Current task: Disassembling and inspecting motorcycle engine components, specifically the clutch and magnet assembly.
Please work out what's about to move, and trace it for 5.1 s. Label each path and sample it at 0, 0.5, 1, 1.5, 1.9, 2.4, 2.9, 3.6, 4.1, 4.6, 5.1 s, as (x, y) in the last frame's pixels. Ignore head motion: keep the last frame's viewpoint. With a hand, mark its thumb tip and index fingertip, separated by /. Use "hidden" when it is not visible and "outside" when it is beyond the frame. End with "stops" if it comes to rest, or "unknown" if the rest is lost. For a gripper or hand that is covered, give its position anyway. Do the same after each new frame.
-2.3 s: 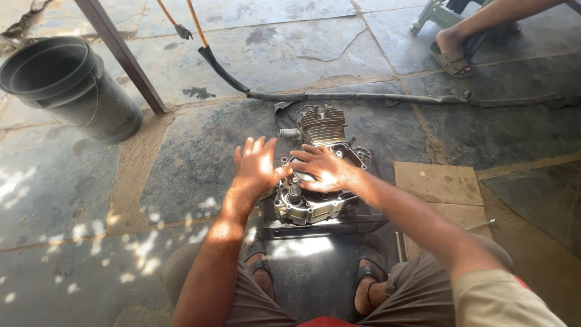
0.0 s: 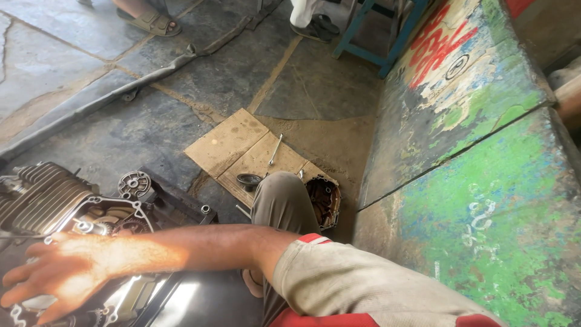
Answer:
motorcycle engine with exposed clutch: (77, 238) (77, 238) (77, 238) (77, 238) (77, 238) (77, 238) (77, 238) (77, 238) (77, 238) (77, 238) (85, 258)
right hand: outside (30, 326)/outside (40, 318)/outside (77, 315)/(36, 314) (53, 319)/(7, 315) (63, 310)/(17, 314) (62, 310)/(19, 311) (63, 309)/(21, 300) (65, 310)/(23, 302) (62, 313)/(20, 304) (113, 272)/(15, 290)

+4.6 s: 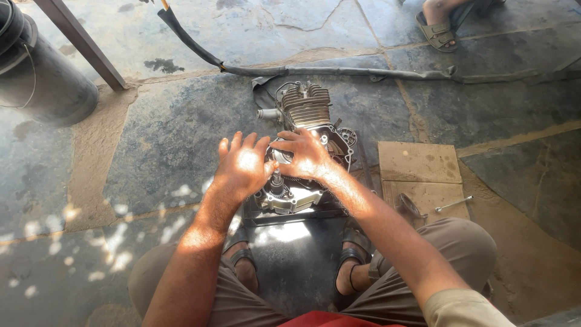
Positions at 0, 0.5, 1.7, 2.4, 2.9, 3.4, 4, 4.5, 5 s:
motorcycle engine with exposed clutch: (300, 156) (305, 152) (302, 155) (301, 153) (299, 153) (295, 149) (287, 154) (287, 154) (292, 150)
left hand: (276, 165)/(265, 138) (272, 170)/(257, 137) (265, 183)/(265, 153) (267, 182)/(265, 154) (268, 186)/(264, 158) (266, 174)/(257, 148) (262, 151)/(261, 139) (261, 159)/(253, 140) (264, 163)/(258, 137)
right hand: (279, 169)/(272, 144) (319, 177)/(283, 137) (310, 176)/(289, 133) (315, 173)/(297, 155) (314, 172)/(291, 148) (307, 164)/(294, 152) (295, 160)/(286, 156) (288, 157)/(288, 152) (301, 182)/(289, 134)

